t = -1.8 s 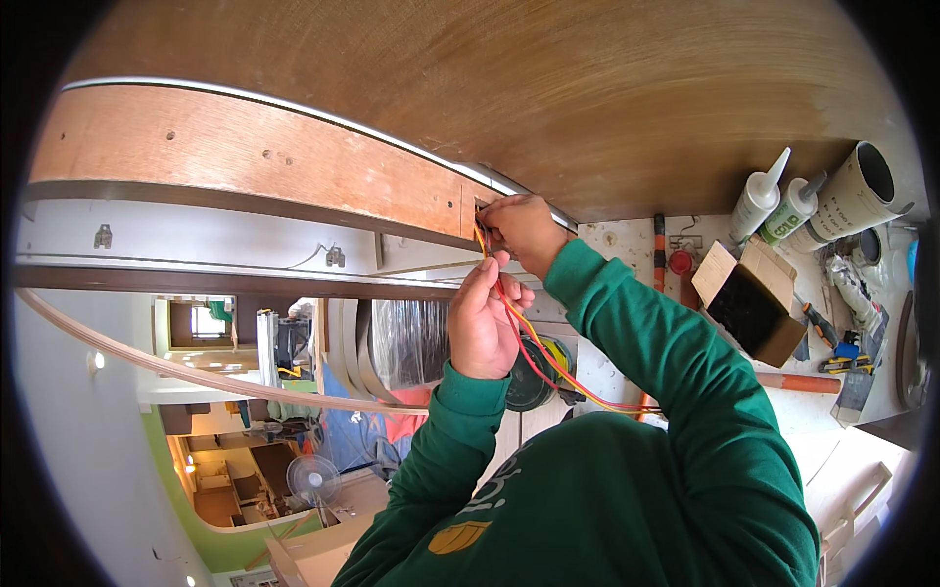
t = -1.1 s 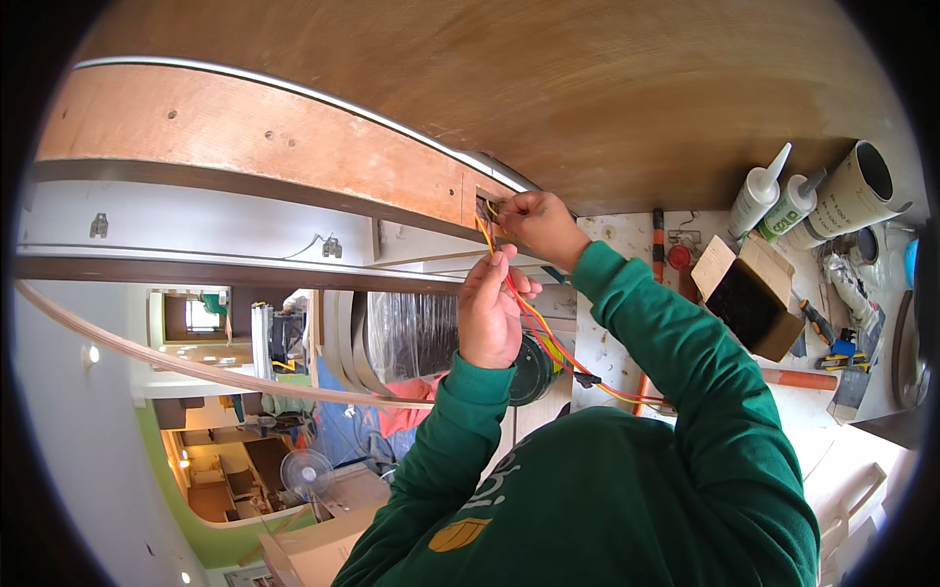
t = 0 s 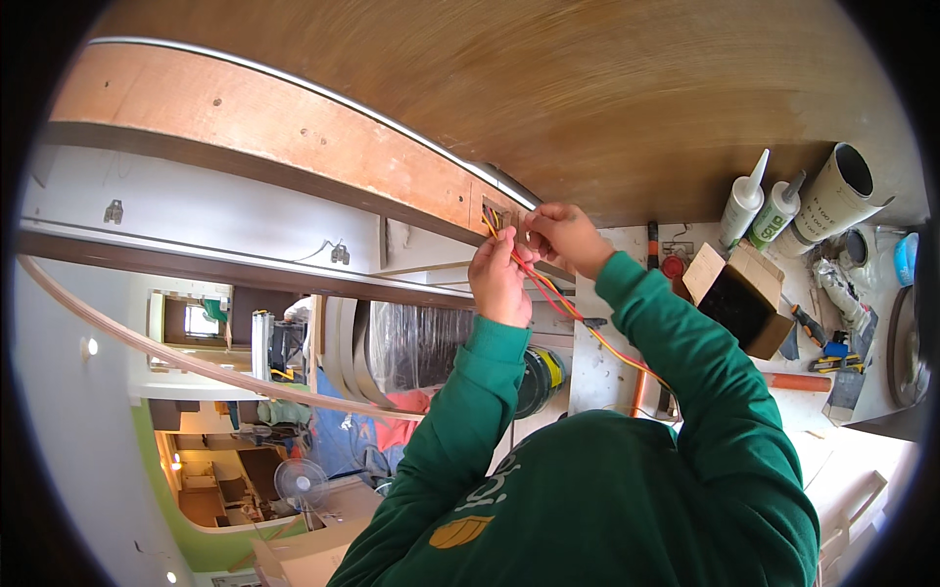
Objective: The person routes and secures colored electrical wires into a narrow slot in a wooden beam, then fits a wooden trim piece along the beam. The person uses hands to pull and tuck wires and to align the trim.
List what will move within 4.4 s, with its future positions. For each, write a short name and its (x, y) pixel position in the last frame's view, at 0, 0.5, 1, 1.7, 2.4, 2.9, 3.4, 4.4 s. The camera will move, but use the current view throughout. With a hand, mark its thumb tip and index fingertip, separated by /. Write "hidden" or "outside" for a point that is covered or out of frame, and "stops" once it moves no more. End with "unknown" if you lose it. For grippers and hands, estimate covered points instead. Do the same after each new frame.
red and yellow wire bundle: (546, 288) (523, 254) (508, 234) (496, 214) (499, 219) (507, 218) (514, 240) (527, 284)
left hand: (504, 231)/(513, 229) (497, 227)/(512, 224) (516, 290)/(526, 277) (530, 286)/(542, 276) (570, 308)/(583, 298) (567, 326)/(579, 314) (562, 338)/(574, 326) (522, 275)/(538, 278)
right hand: (525, 217)/(524, 232) (544, 268)/(548, 283) (521, 246)/(522, 245) (498, 222)/(503, 228) (506, 233)/(511, 231) (510, 229)/(509, 225) (537, 258)/(537, 258) (560, 322)/(563, 322)

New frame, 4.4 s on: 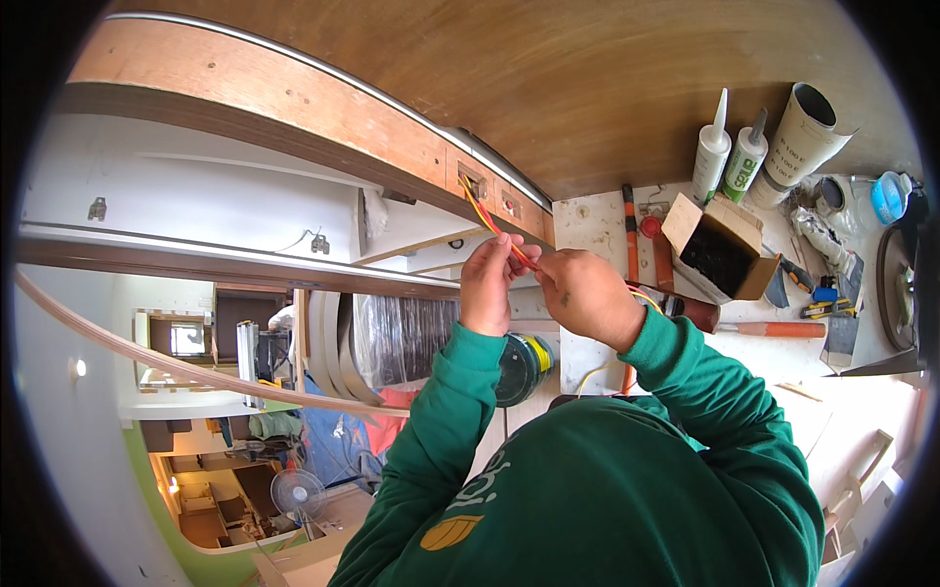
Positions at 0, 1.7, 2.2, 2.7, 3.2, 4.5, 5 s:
red and yellow wire bundle: (507, 244) (472, 186) (472, 184) (488, 197) (470, 177) (495, 193) (517, 178)
left hand: (501, 235)/(517, 239) (489, 259)/(511, 257) (510, 287)/(526, 285) (536, 296)/(546, 287) (572, 309)/(579, 298) (494, 207)/(492, 183) (473, 196)/(470, 189)
right hand: (543, 277)/(546, 278) (481, 194)/(488, 203) (484, 194)/(491, 194) (471, 184)/(480, 201) (479, 183)/(474, 180) (511, 205)/(508, 202) (564, 183)/(557, 180)

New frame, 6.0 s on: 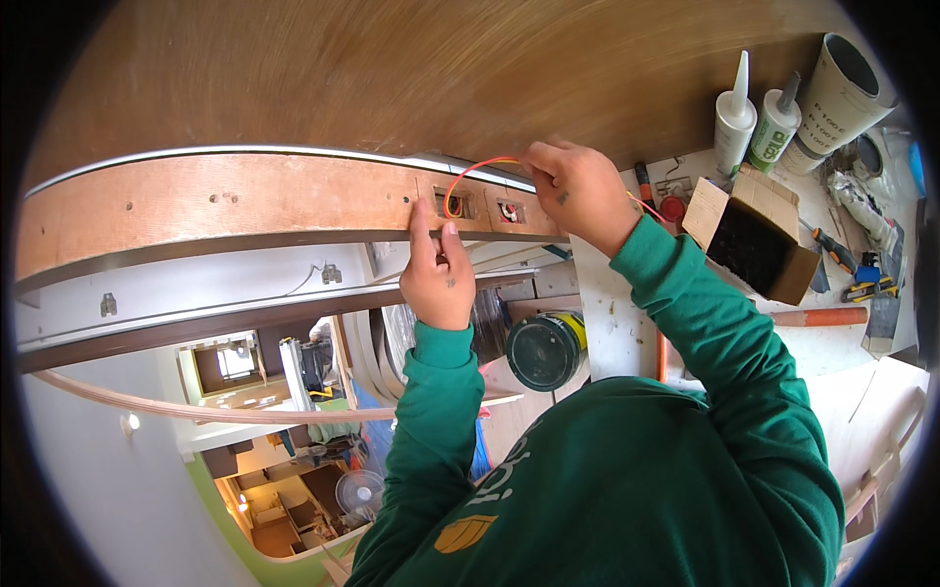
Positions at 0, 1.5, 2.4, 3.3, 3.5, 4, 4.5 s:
red and yellow wire bundle: (482, 163) (461, 189) (454, 189) (474, 204) (472, 201) (492, 221) (490, 217)
left hand: (450, 227)/(438, 207) (463, 235)/(438, 200) (459, 243)/(438, 206) (457, 281)/(455, 239) (465, 296)/(464, 267) (529, 309)/(532, 294) (536, 327)/(537, 312)
right hand: (539, 172)/(528, 164) (504, 201)/(485, 187) (467, 211)/(473, 201) (499, 213)/(501, 214) (486, 209)/(487, 213) (517, 255)/(516, 246) (533, 233)/(530, 233)

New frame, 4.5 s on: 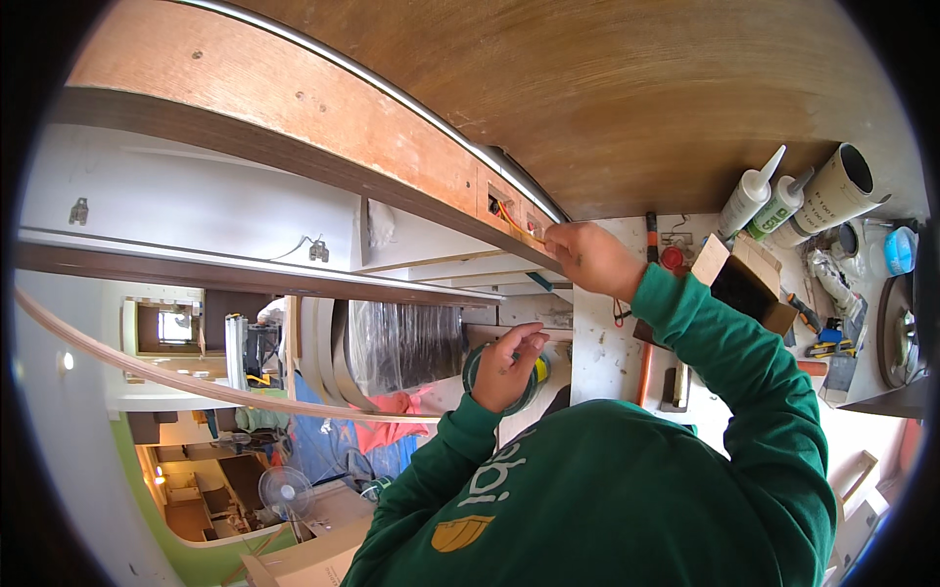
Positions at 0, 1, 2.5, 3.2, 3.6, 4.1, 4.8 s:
red and yellow wire bundle: (520, 227) (545, 243) (558, 233) (536, 239) (528, 226) (544, 243) (516, 204)
left hand: (539, 341)/(540, 328) (534, 247)/(535, 223) (531, 242)/(540, 215) (517, 248)/(520, 216) (506, 256)/(505, 244) (524, 214)/(521, 199) (510, 233)/(508, 214)
right hand: (557, 251)/(554, 251) (560, 259)/(553, 267) (605, 252)/(604, 248) (563, 251)/(569, 250) (561, 246)/(561, 248) (575, 266)/(572, 265) (552, 205)/(546, 205)

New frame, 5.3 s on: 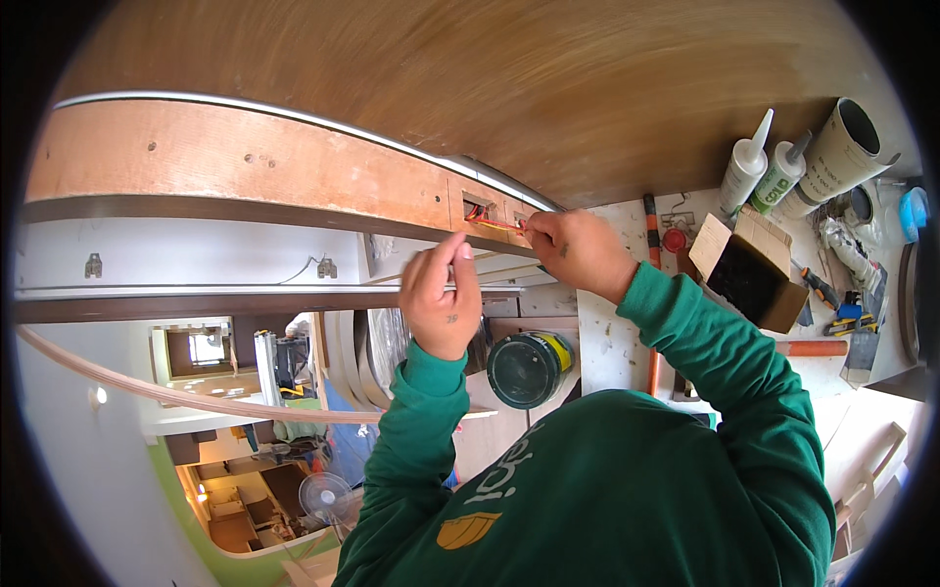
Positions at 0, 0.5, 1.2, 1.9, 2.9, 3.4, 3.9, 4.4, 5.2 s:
red and yellow wire bundle: (492, 222) (498, 231) (483, 220) (475, 212) (483, 198) (478, 209) stops
left hand: (464, 248)/(458, 229) (519, 255)/(488, 229) (503, 252)/(483, 226) (461, 230)/(457, 213) (457, 218)/(461, 205) (397, 168)/(392, 145) (405, 170)/(400, 148) (408, 171)/(404, 151) (412, 169)/(409, 151)
right hand: (540, 237)/(537, 240) (538, 252)/(541, 253) (513, 229)/(517, 231) (488, 199)/(494, 198) (526, 197)/(518, 189) (507, 214)/(504, 212) (501, 219)/(497, 210) (478, 195)/(492, 208) (475, 205)/(497, 211)

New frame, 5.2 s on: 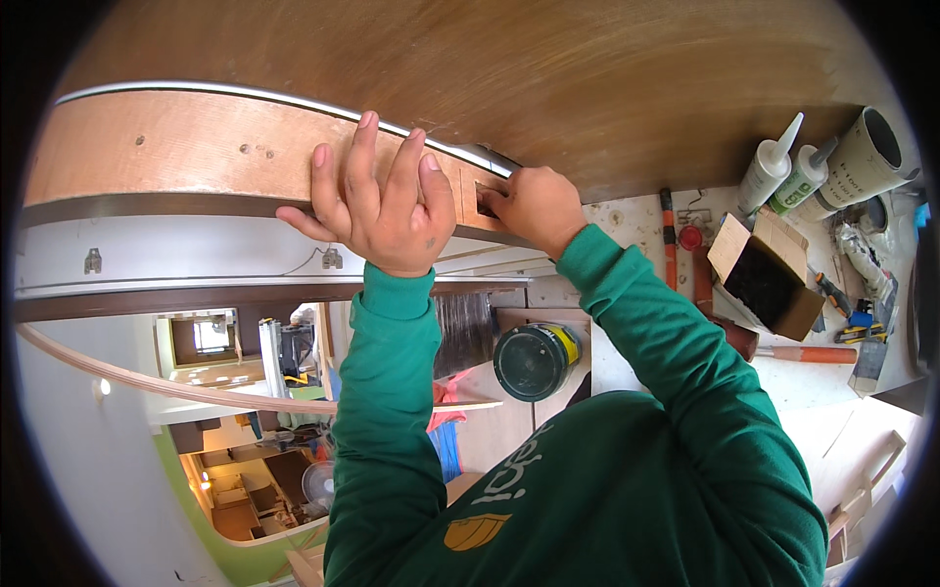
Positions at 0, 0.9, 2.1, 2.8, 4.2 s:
red and yellow wire bundle: (486, 203) (500, 198) (493, 204) (510, 215) (488, 209)
right hand: (488, 197)/(510, 203) (559, 220)/(547, 208) (507, 206)/(495, 202) (522, 210)/(499, 207) (488, 212)/(491, 219)

